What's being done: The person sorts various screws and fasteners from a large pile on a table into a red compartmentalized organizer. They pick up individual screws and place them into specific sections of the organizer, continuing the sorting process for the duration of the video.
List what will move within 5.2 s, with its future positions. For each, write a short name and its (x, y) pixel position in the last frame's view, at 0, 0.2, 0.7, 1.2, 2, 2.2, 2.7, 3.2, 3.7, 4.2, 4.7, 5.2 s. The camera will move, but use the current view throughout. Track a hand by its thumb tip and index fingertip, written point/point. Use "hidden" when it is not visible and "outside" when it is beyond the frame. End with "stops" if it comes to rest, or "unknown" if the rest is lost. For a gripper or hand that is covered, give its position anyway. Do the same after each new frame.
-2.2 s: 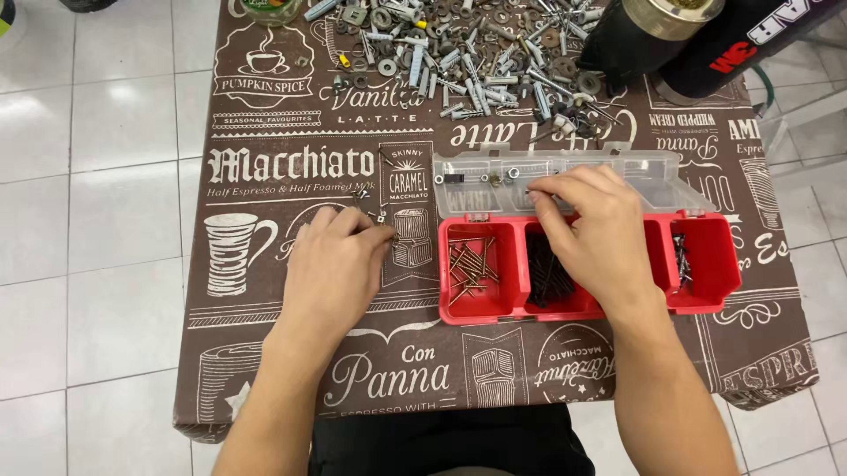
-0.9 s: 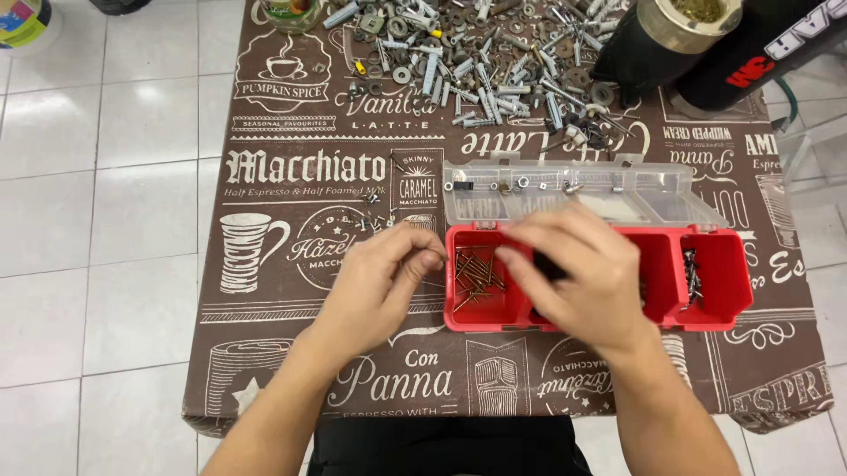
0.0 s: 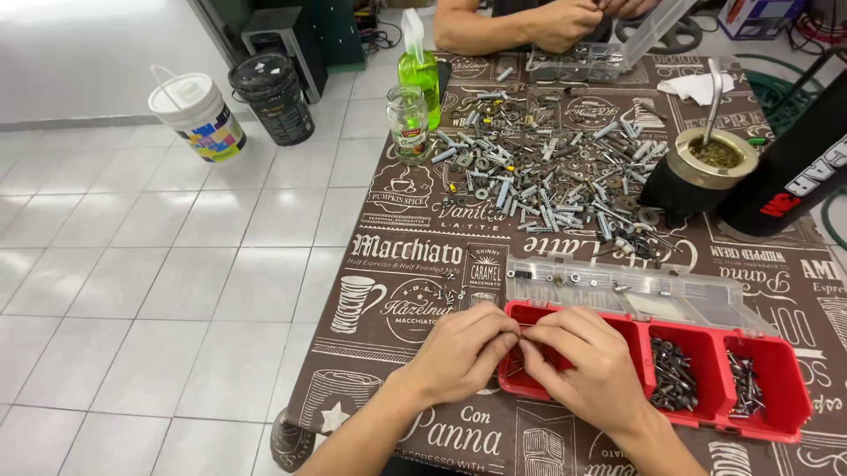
small metal screw: (520, 336) (520, 341) (515, 343) (521, 338) (517, 338) (517, 342) (515, 344) (515, 340) (515, 339) (537, 327) hidden hidden
left hand: (511, 340)/(515, 340) (511, 346)/(515, 347) (510, 345)/(504, 356) (512, 346)/(517, 341) (507, 345)/(511, 347) (508, 344)/(511, 349) (508, 348)/(510, 351) (508, 345)/(513, 346) (508, 343)/(507, 350) (584, 468)/(640, 423) (583, 440)/(624, 394) (582, 358)/(568, 361)
right hand: (522, 346)/(527, 341) (521, 352)/(529, 350) (518, 354)/(523, 352) (522, 346)/(529, 346) (520, 353)/(523, 343) (520, 355)/(522, 347) (519, 353)/(524, 352) (520, 352)/(520, 344) (520, 353)/(525, 346) (537, 337)/(541, 333) (543, 345)/(540, 330) (552, 343)/(538, 328)

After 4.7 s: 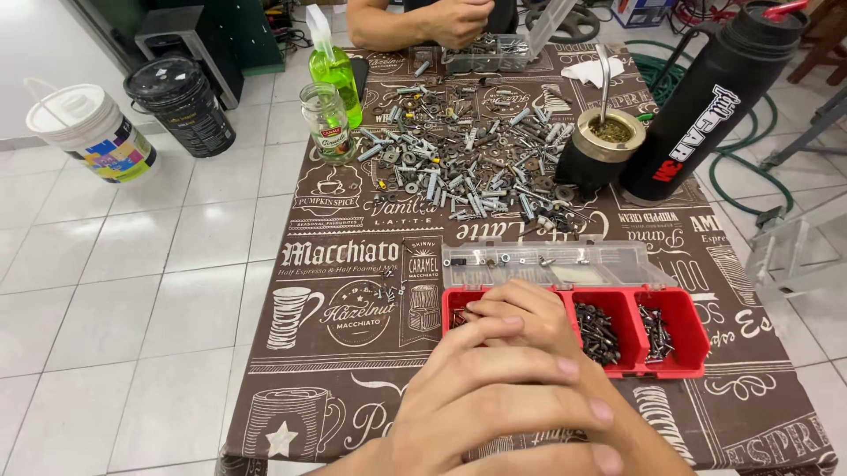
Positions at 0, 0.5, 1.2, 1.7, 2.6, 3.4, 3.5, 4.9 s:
small metal screw: hidden hidden (480, 283) (475, 292) (475, 303) (475, 303) (480, 302) (680, 329)
left hand: (511, 410)/(544, 360) (511, 333)/(500, 338) (475, 290)/(483, 288) (471, 292)/(482, 292) (469, 299)/(472, 318) (466, 290)/(464, 321) (460, 284)/(464, 317) (482, 317)/(465, 313)
right hand: (473, 327)/(469, 313) (480, 324)/(466, 312) (486, 290)/(482, 288) (481, 296)/(478, 299) (477, 306)/(477, 311) (479, 307)/(482, 313) (483, 305)/(486, 309) (687, 341)/(691, 341)

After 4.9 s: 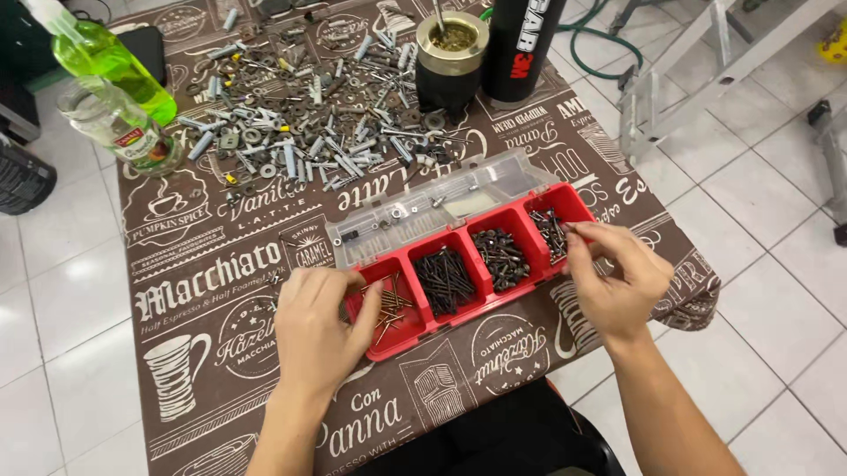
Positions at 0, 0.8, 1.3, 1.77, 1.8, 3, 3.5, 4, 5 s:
small metal screw: (565, 227) (597, 234) hidden hidden hidden hidden hidden hidden hidden
short silver screw: hidden hidden hidden hidden hidden hidden (444, 337) (478, 334) (555, 243)
left hand: (380, 290)/(361, 292) (371, 288)/(367, 289) (372, 286)/(365, 287) (334, 280)/(333, 268) (323, 279)/(326, 268) (304, 324)/(304, 319) (441, 351)/(437, 346) (431, 351)/(428, 353) (394, 332)/(368, 304)
right hand: (574, 236)/(577, 235) (599, 237)/(607, 239) (574, 234)/(570, 227) (506, 279)/(500, 275) (496, 285)/(489, 281) (471, 307)/(466, 305) (452, 343)/(450, 339) (481, 340)/(481, 332) (560, 248)/(558, 254)

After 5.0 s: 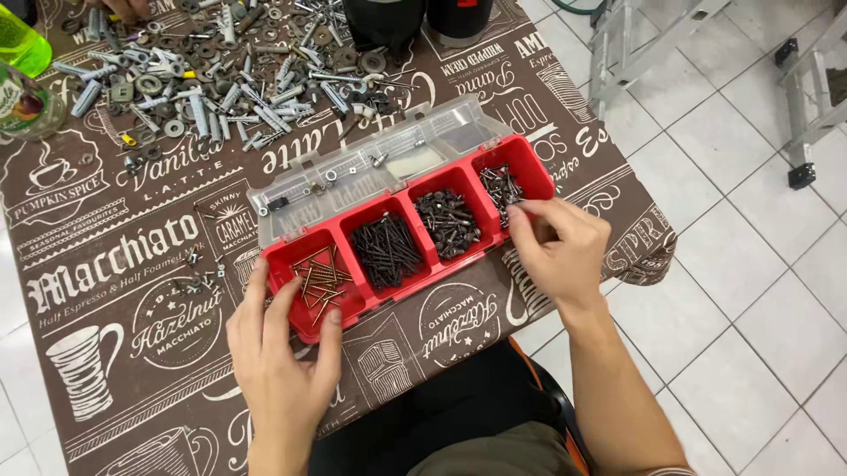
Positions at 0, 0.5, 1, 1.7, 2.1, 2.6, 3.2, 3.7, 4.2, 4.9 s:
short silver screw: hidden hidden hidden (389, 335) (395, 317) (416, 283) (431, 284) (426, 283) stops
left hand: (331, 315)/(299, 287) (287, 328)/(272, 314) (241, 305)/(238, 298) (379, 354)/(384, 339) (392, 334)/(383, 324) (332, 315)/(334, 324) (347, 319)/(348, 333) stops
right hand: (515, 212)/(514, 218) (522, 221)/(526, 227) (520, 221)/(524, 228) (403, 333)/(399, 327) (407, 318)/(408, 315) (417, 290)/(425, 282) (429, 292)/(438, 286) (426, 288)/(435, 285) stops

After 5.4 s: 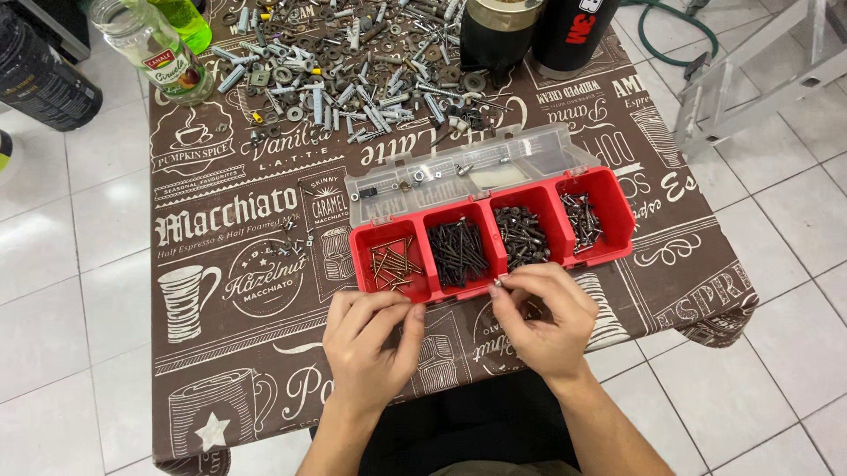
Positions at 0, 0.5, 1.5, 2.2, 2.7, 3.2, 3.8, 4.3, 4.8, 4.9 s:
short silver screw: (496, 283) (591, 218) hidden hidden hidden hidden hidden hidden hidden hidden
short silver screw: hidden hidden hidden (361, 277) (452, 295) (487, 283) (525, 276) (602, 214) hidden hidden
left hand: (421, 307)/(416, 319) (417, 311)/(415, 325) (303, 268)/(292, 260) (352, 287)/(361, 280) (436, 300)/(440, 294) (338, 278)/(334, 256) (344, 281)/(346, 273) (336, 282)/(345, 274) (334, 283)/(344, 277) (325, 280)/(337, 274)
right hand: (493, 292)/(504, 288) (600, 224)/(600, 223) (437, 308)/(439, 309) (436, 317)/(436, 310) (461, 303)/(462, 301) (491, 292)/(490, 286) (526, 289)/(534, 288) (605, 226)/(609, 222) (549, 253)/(552, 255) (487, 277)/(491, 279)

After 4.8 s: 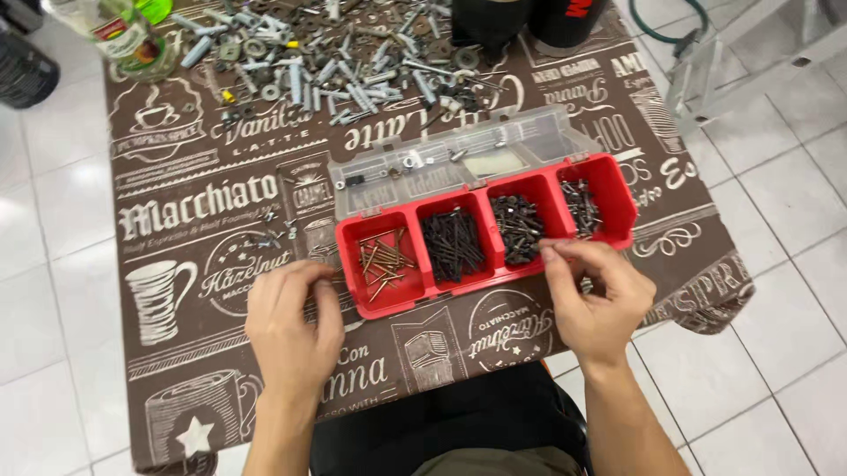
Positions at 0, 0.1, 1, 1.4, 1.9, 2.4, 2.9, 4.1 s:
short silver screw: hidden hidden hidden hidden hidden (302, 270) (419, 295) (486, 287)
left hand: (320, 285)/(331, 279) (310, 282)/(324, 276) (287, 244)/(285, 241) (292, 253)/(280, 250) (292, 258)/(292, 246) (306, 284)/(291, 261) (414, 303)/(418, 292) (458, 314)/(443, 322)
right hand: (550, 251)/(555, 253) (486, 278)/(490, 280) (461, 291)/(466, 291) (462, 290)/(466, 293) (459, 291)/(463, 294) (463, 291)/(467, 293) (460, 314)/(468, 302) (490, 297)/(492, 293)

